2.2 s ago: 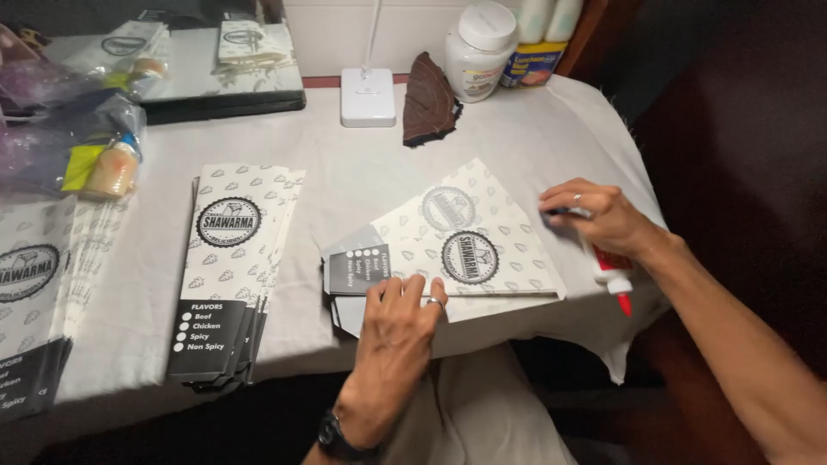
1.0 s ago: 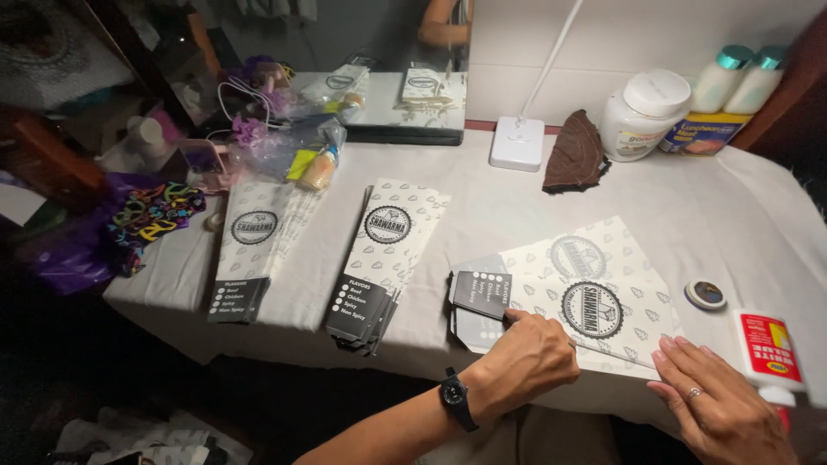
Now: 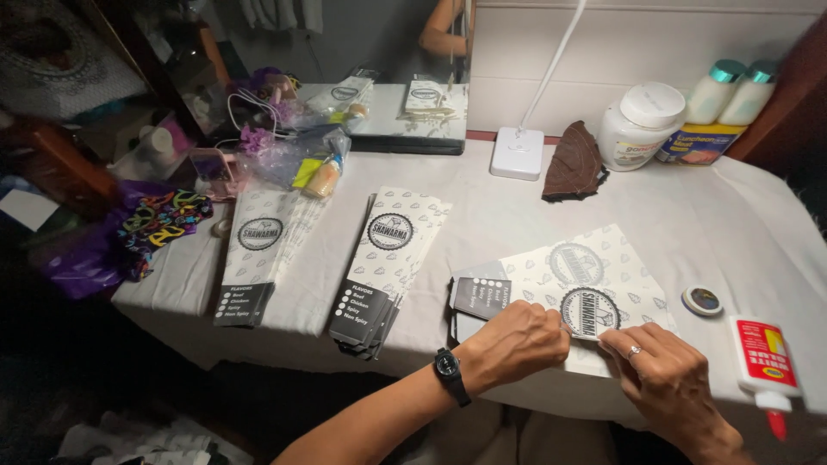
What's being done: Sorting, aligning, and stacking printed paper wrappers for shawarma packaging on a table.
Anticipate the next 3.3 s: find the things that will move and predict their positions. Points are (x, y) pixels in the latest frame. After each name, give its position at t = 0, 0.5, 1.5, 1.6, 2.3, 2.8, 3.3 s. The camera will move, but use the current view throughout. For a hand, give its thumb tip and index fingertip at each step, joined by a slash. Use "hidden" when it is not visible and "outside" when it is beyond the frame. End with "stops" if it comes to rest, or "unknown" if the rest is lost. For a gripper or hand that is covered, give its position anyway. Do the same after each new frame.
folded shawarma wrapper: (566, 311) (580, 462) outside outside (482, 343) (386, 263) (398, 262)
stack of flat unfolded wrapper sheets: (562, 278) (562, 278) (562, 278) (562, 278) (562, 278) (562, 278) (553, 301)
left hand: (556, 329)/(533, 348) outside outside outside (410, 363)/(423, 366) (356, 276)/(362, 267) (400, 304)/(370, 267)
right hand: (606, 344)/(605, 341) outside outside (602, 436)/(601, 434) (593, 339)/(590, 291) (589, 336)/(589, 289) (586, 334)/(594, 290)

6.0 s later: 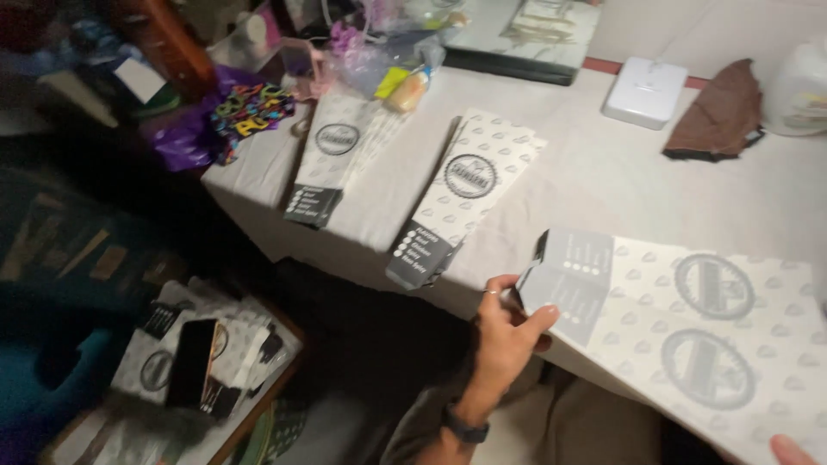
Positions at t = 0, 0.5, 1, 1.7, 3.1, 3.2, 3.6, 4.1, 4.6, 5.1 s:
stack of flat unfolded wrapper sheets: (672, 323) (690, 349) (553, 268) (324, 157) (320, 163) (321, 162) (313, 151) (319, 157) stops
left hand: (554, 310)/(525, 284) (555, 339)/(532, 314) (408, 294)/(391, 266) (251, 168)/(235, 156) (309, 224)/(297, 221) (311, 222)/(299, 220) (306, 215)/(296, 206) (280, 214)/(283, 220) (424, 233)/(387, 198) (475, 246)/(421, 202)

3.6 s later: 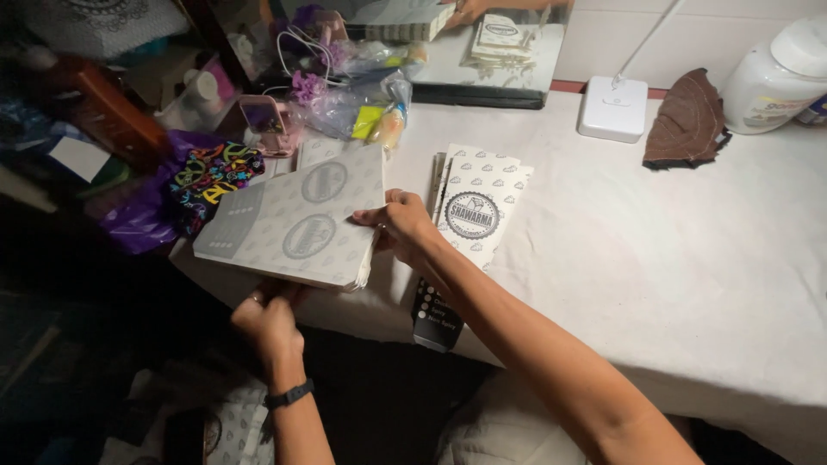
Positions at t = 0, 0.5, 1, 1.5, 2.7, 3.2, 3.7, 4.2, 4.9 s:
folded shawarma wrapper: (467, 236) (467, 236) (467, 236) (464, 235) (495, 243) stops
stack of folded shawarma wrappers: (465, 240) (465, 240) (465, 240) (465, 240) (494, 249) stops
fanned stack of folded shawarma wrappers: (326, 151) (326, 151) (326, 151) (326, 151) (326, 151) (326, 151) (326, 151) (325, 267) (303, 260)
left hand: (295, 280)/(281, 272) (266, 285)/(269, 290) (433, 287)/(388, 255) (483, 287)/(417, 247) (356, 292)/(335, 294) (300, 286)/(311, 302) (314, 250)/(304, 268) (338, 254)/(291, 237) (341, 249)/(307, 224)
right hand: (351, 211)/(364, 206) (359, 220)/(375, 221) (541, 281)/(533, 258) (649, 327)/(637, 304) (508, 243)/(531, 201) (375, 299)/(381, 227) (334, 223)/(376, 235) (336, 207)/(360, 210) (338, 203)/(358, 202)

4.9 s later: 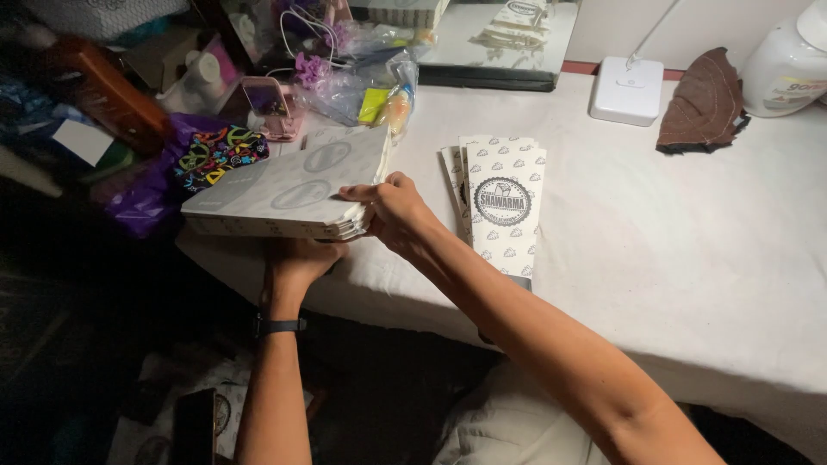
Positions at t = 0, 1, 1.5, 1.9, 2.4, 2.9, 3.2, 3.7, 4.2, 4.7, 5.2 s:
stack of flat unfolded wrapper sheets: (295, 185) (323, 190) stops
fanned stack of folded shawarma wrappers: (310, 243) hidden hidden hidden (623, 342) (588, 327) (604, 334) (619, 328) (600, 321) (586, 284) (566, 268)
folded shawarma wrapper: hidden hidden hidden hidden hidden hidden hidden hidden (664, 335) (721, 283) (759, 281)
right hand: (347, 183)/(367, 183) (418, 372)/(458, 384) (748, 447)/(628, 319) outside/(798, 342) (678, 393)/(720, 351) (734, 368)/(723, 342) (729, 380)/(726, 365) (697, 367)/(712, 379) (737, 365)/(745, 378) (761, 287)/(793, 273) (714, 313)/(718, 317)

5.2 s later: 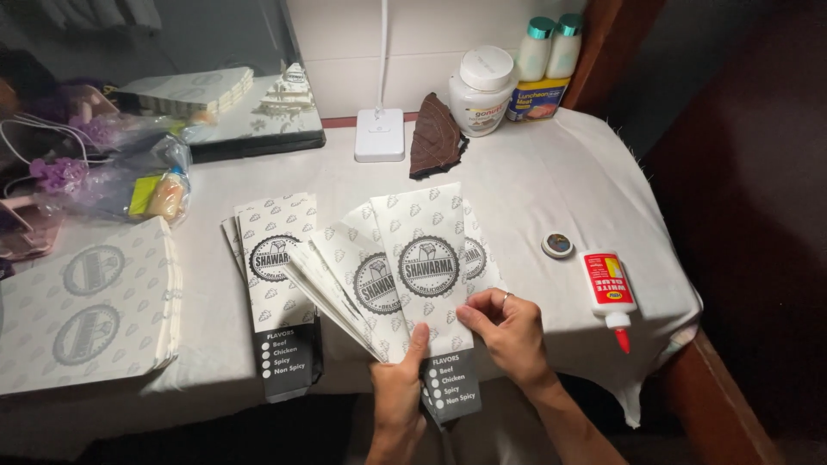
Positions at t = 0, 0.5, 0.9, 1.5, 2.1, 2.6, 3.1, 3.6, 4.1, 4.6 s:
fanned stack of folded shawarma wrappers: (368, 304) (366, 304) (367, 307) (353, 299) (343, 301) (363, 307) (375, 312) (365, 311) (374, 316) (388, 319)
folded shawarma wrapper: (433, 297) (438, 301) (436, 304) (461, 264) hidden hidden hidden hidden hidden hidden
folded shawarma wrapper: hidden hidden hidden (401, 294) (472, 267) hidden hidden hidden hidden hidden
folded shawarma wrapper: hidden hidden hidden hidden hidden hidden (411, 312) (475, 276) (475, 276) hidden
folded shawarma wrapper: hidden hidden hidden hidden hidden hidden hidden hidden (431, 307) (474, 276)
left hand: (425, 326)/(415, 311) (411, 325)/(424, 314) (418, 335)/(415, 308) (409, 330)/(399, 325) (402, 326)/(378, 316) (414, 331)/(411, 326) (444, 338)/(422, 318) (433, 340)/(420, 329) (425, 346)/(428, 331) (454, 345)/(428, 323)
right hand: (459, 310)/(463, 313) (465, 312)/(467, 303) (463, 315)/(465, 306) (489, 273)/(490, 272) (488, 276)/(507, 268) (484, 279)/(492, 282) (439, 320)/(445, 321) (457, 298)/(467, 301) (442, 313)/(463, 329) (425, 334)/(442, 331)

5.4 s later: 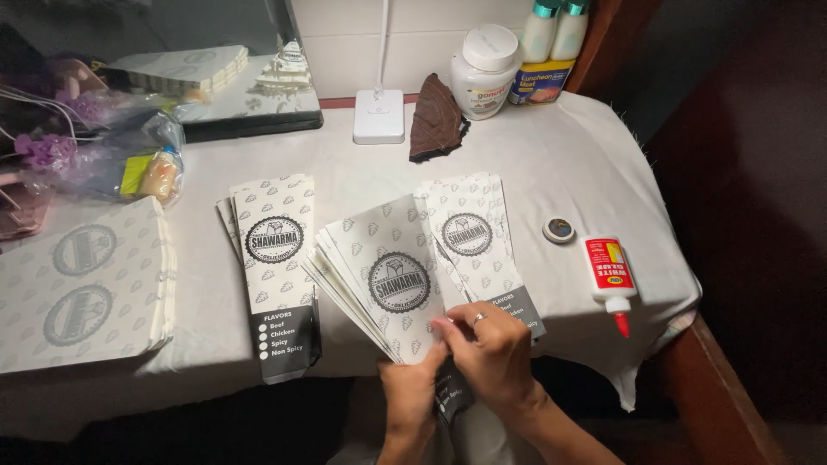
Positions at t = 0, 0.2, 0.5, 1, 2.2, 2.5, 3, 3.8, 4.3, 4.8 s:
fanned stack of folded shawarma wrappers: (388, 300) (385, 301) (376, 302) (369, 303) (356, 305) (357, 300) (345, 308) (363, 308) (369, 306) (348, 309)
folded shawarma wrapper: (408, 307) (408, 309) (467, 253) (476, 257) hidden hidden hidden hidden hidden hidden
folded shawarma wrapper: hidden hidden hidden (425, 300) (485, 261) hidden hidden hidden hidden hidden
folded shawarma wrapper: hidden hidden hidden hidden (435, 298) (490, 258) hidden hidden hidden hidden
folded shawarma wrapper: hidden hidden hidden hidden hidden (405, 302) (484, 254) hidden hidden hidden
folded shawarma wrapper: hidden hidden hidden hidden hidden hidden hidden hidden (414, 309) (432, 302)
left hand: (448, 334)/(427, 316) (446, 333)/(423, 314) (429, 332)/(430, 324) (436, 333)/(418, 318) (406, 327)/(394, 311) (407, 327)/(394, 321) (411, 331)/(388, 315) (422, 334)/(412, 323) (429, 335)/(411, 317) (413, 344)/(391, 316)
right hand: (437, 320)/(452, 319) (440, 315)/(448, 326) (490, 260)/(499, 261) (441, 305)/(446, 310) (458, 296)/(463, 294) (505, 256)/(517, 252) (497, 258)/(517, 248) (492, 264)/(511, 248) (435, 318)/(443, 319) (448, 313)/(459, 297)

